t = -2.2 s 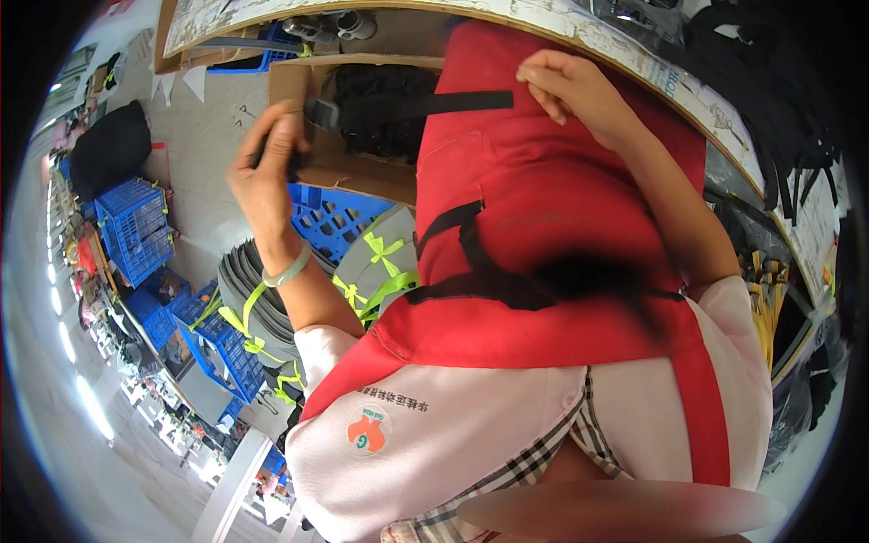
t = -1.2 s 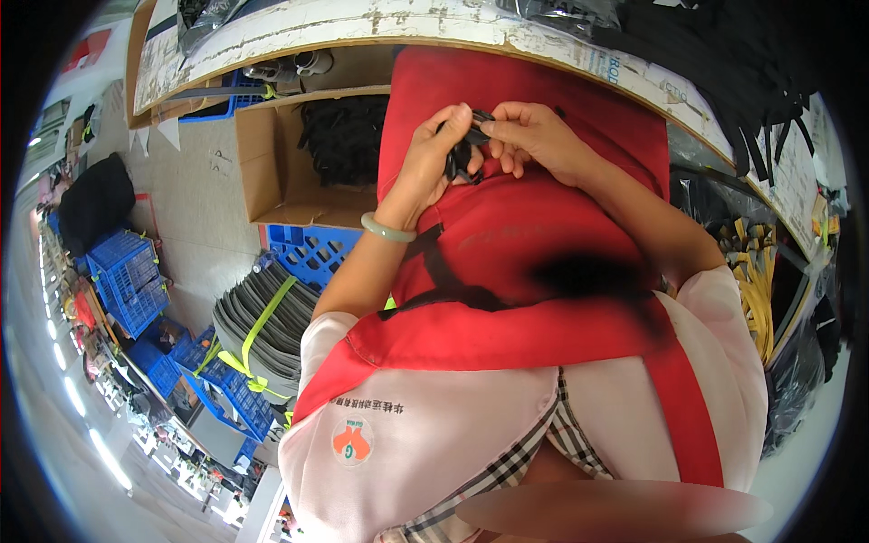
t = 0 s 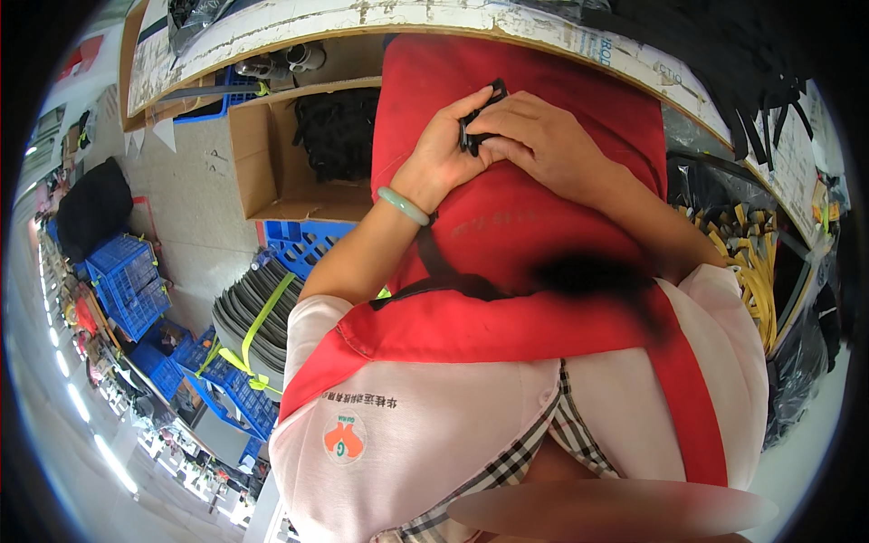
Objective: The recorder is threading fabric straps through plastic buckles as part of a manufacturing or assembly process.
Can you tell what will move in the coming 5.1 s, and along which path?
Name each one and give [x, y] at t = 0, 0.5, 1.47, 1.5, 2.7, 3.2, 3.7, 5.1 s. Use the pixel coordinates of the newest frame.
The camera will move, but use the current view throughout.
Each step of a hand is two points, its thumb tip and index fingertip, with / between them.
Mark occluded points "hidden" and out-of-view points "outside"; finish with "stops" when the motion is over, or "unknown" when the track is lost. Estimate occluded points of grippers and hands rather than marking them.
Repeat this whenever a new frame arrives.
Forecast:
handful of black plastic buckles: [475, 126] [485, 128] [494, 125] [497, 124] [481, 90] [481, 94] [482, 97] [482, 129]
black fabric strap: hidden hidden [559, 74] [556, 76] [543, 131] [539, 135] [536, 124] [521, 89]
black plastic buckle: hidden hidden [509, 75] [512, 71] [517, 69] [515, 75] [514, 75] [520, 92]
left hand: [482, 88]/[497, 94] [489, 91]/[503, 101] [517, 89]/[523, 86] [520, 87]/[526, 83] [511, 85]/[510, 72] [511, 89]/[511, 75] [508, 93]/[506, 82] [500, 80]/[513, 86]
right hand: [499, 141]/[484, 126] [575, 60]/[572, 46] [543, 60]/[544, 52] [537, 60]/[537, 52] [549, 84]/[546, 97] [542, 82]/[535, 91] [535, 77]/[526, 68] [539, 97]/[531, 84]

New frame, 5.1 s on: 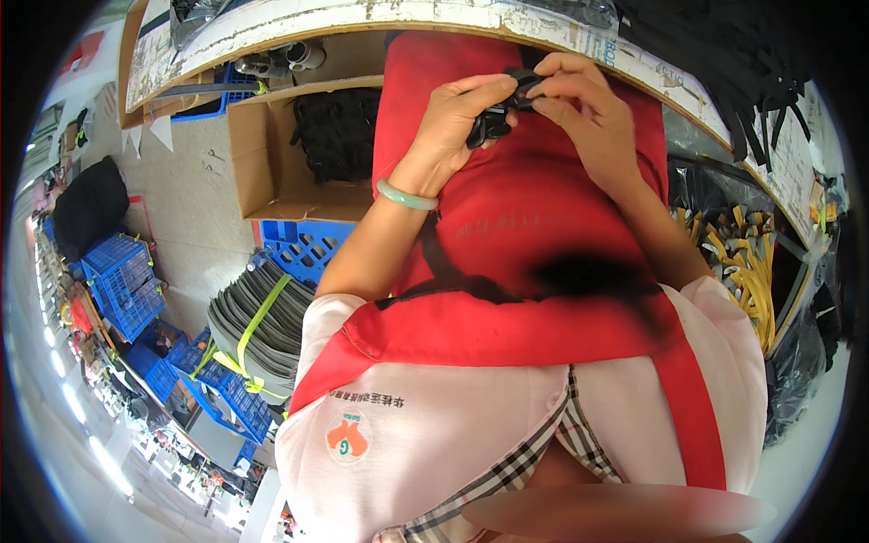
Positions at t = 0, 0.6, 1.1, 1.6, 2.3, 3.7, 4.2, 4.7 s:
handful of black plastic buckles: [486, 126] [489, 120] [480, 124] [480, 129] [461, 149] [482, 138] [474, 119] [465, 90]
black fabric strap: [527, 87] [527, 95] [523, 93] [518, 99] [257, 125] hidden hidden hidden
black fabric strap: hidden hidden hidden hidden hidden [498, 87] [510, 91] [517, 107]
black plastic buckle: [525, 90] [524, 82] [518, 87] [515, 91] [252, 112] hidden hidden hidden
black plastic buckle: hidden hidden hidden hidden hidden [490, 98] [483, 64] [499, 77]
left hand: [505, 78]/[517, 85] [514, 89]/[517, 81] [505, 95]/[510, 86] [503, 98]/[507, 89] [470, 97]/[472, 97] [509, 122]/[511, 84] [488, 78]/[497, 71] [493, 85]/[494, 76]
right hand: [545, 95]/[537, 82] [539, 90]/[540, 100] [552, 82]/[545, 107] [532, 97]/[534, 114] [356, 70]/[335, 59] [503, 101]/[505, 102] [504, 66]/[498, 75] [515, 82]/[517, 94]

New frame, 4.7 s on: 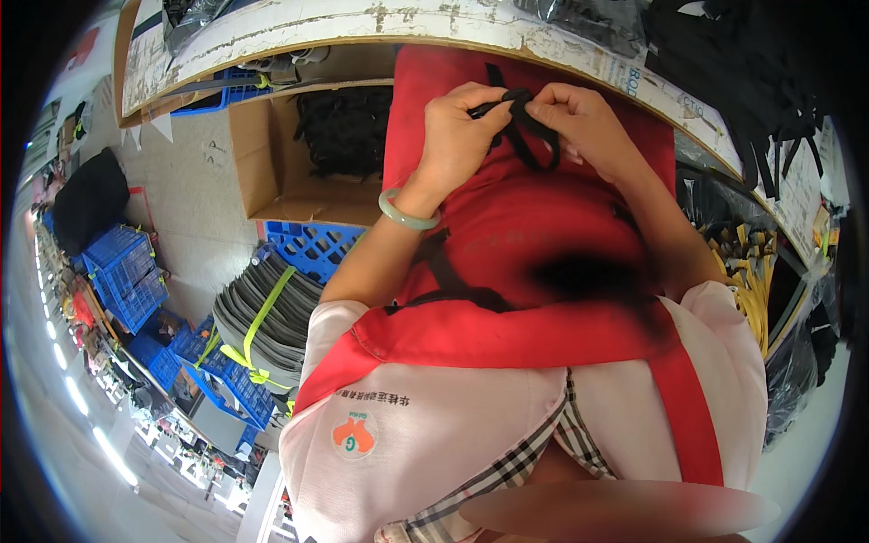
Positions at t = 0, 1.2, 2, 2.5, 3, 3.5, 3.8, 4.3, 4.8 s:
handful of black plastic buckles: [481, 111] [478, 127] [486, 144] [484, 138] [469, 132] [473, 139] [473, 140] [257, 213] [455, 141]
black fabric strap: [534, 133] [520, 118] [520, 109] [521, 114] [493, 96] [503, 116] [508, 113] [371, 149] hidden
black plastic buckle: [517, 99] [522, 93] [512, 101] [522, 109] [495, 113] [500, 105] [506, 108] [287, 162] hidden
left hand: [510, 107]/[512, 97] [508, 108]/[509, 99] [502, 98]/[509, 96] [506, 110]/[512, 98] [489, 117]/[492, 107] [491, 103]/[491, 92] [501, 115]/[503, 106] [233, 179]/[238, 161] [448, 96]/[466, 102]
right hand: [534, 107]/[534, 118] [534, 97]/[526, 93] [535, 119]/[534, 106] [537, 106]/[533, 115] [521, 118]/[518, 129] [520, 135]/[529, 149] [527, 109]/[529, 127] [521, 97]/[516, 103] [483, 155]/[487, 140]

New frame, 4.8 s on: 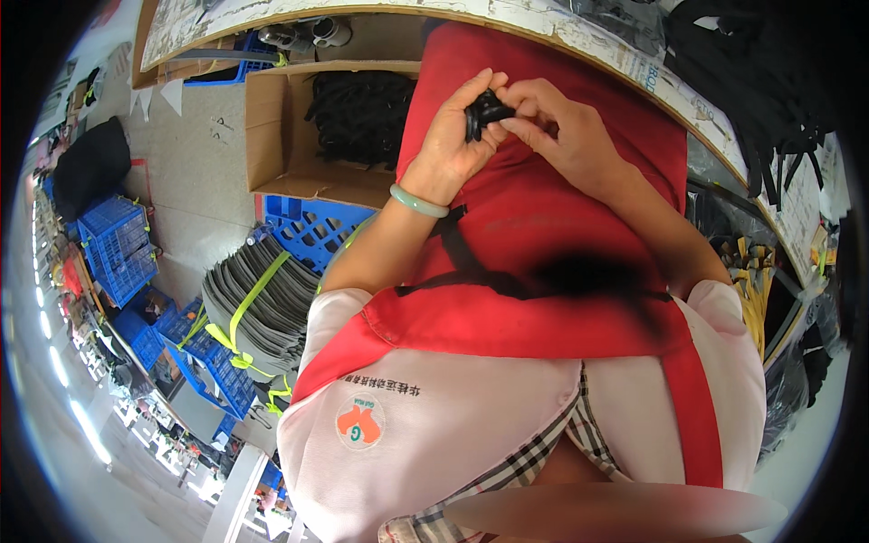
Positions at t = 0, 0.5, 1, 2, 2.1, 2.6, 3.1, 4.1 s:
handful of black plastic buckles: [481, 115] [509, 130] [526, 124] [527, 97] [526, 97] [525, 103] [525, 106] [519, 115]
black fabric strap: hidden hidden [689, 76] [599, 130] [604, 134] [593, 135] [590, 136] [564, 101]
black plastic buckle: [500, 110] [548, 118] [569, 113] [571, 83] [570, 83] [569, 88] [568, 92] [561, 89]
left hand: [478, 72]/[495, 80] [543, 114]/[548, 95] [561, 109]/[561, 110] [562, 96]/[557, 91] [561, 97]/[556, 91] [558, 104]/[553, 95] [558, 109]/[555, 102] [553, 96]/[554, 88]
right hand: [510, 127]/[515, 113] [570, 110]/[567, 126] [694, 78]/[695, 67] [602, 97]/[591, 103] [605, 95]/[592, 98] [586, 98]/[573, 82] [588, 98]/[582, 80] [570, 110]/[577, 128]

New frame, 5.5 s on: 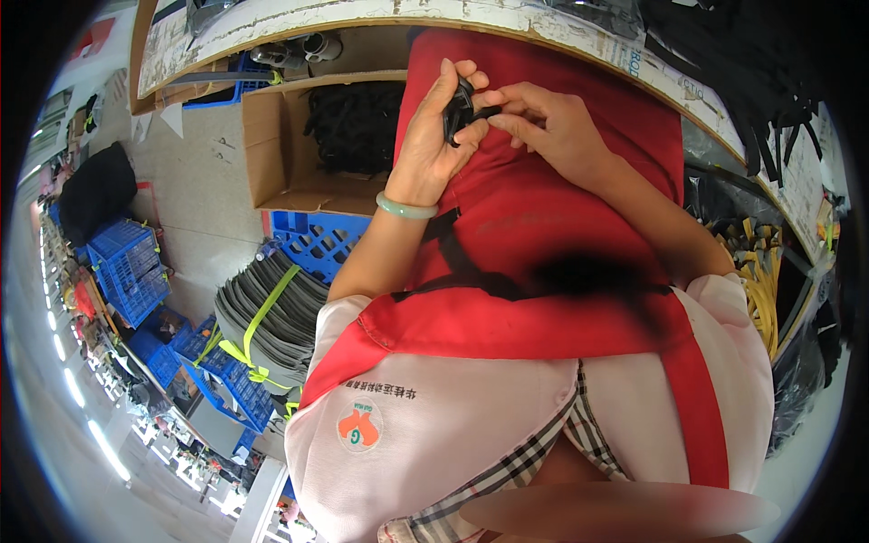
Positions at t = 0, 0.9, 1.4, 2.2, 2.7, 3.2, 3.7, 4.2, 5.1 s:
handful of black plastic buckles: [458, 113] [496, 117] [525, 123] [503, 114] [506, 108] [489, 119] [412, 137] [470, 127] [475, 102]
black fabric strap: hidden hidden [604, 154] [576, 135] [553, 101] [531, 107] hidden hidden hidden
black plastic buckle: hidden [511, 80] [553, 85] [555, 90] [544, 85] [535, 105] hidden hidden hidden
left hand: [436, 66]/[467, 71] [512, 81]/[531, 96] [544, 87]/[556, 96] [532, 99]/[540, 92] [536, 86]/[536, 80] [516, 104]/[522, 100] [439, 141]/[428, 79] [508, 121]/[516, 92] [481, 63]/[504, 71]
right hand: [499, 118]/[495, 110] [639, 67]/[643, 46] [584, 119]/[579, 118] [577, 83]/[553, 88] [571, 109]/[581, 126] [547, 88]/[545, 108] [483, 120]/[476, 117] [541, 96]/[542, 119] [542, 77]/[535, 56]

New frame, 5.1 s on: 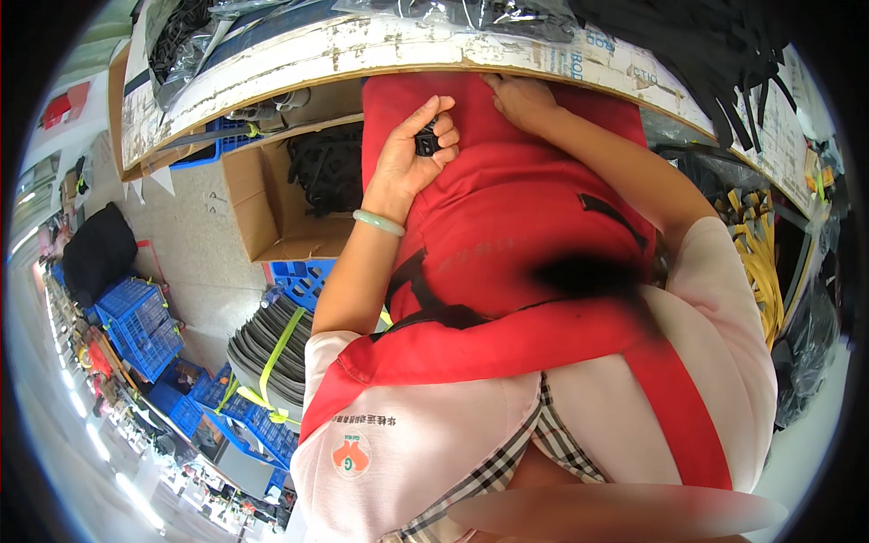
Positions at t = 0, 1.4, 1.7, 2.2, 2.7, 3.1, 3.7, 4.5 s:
handful of black plastic buckles: [426, 141] [471, 150] [454, 136] [445, 129] [445, 125] [459, 142] [437, 131] [421, 177]
black fabric strap: hidden [614, 81] [635, 84] [537, 146] [520, 131] [497, 112] [486, 122] hidden
black plastic buckle: hidden [510, 139] [498, 120] [485, 101] [478, 89] [486, 104] [483, 109] hidden
left hand: [425, 101]/[448, 104] [501, 141]/[502, 143] [492, 125]/[493, 128] [478, 116]/[472, 112] [477, 111]/[471, 100] [467, 102]/[481, 105] [465, 115]/[473, 106] [425, 137]/[443, 115]
right hand: [497, 95]/[487, 74] [603, 95]/[608, 74] [576, 87]/[575, 69] [515, 116]/[509, 130] [502, 87]/[490, 93] [499, 105]/[498, 100] [493, 103]/[492, 119] [445, 141]/[442, 144]

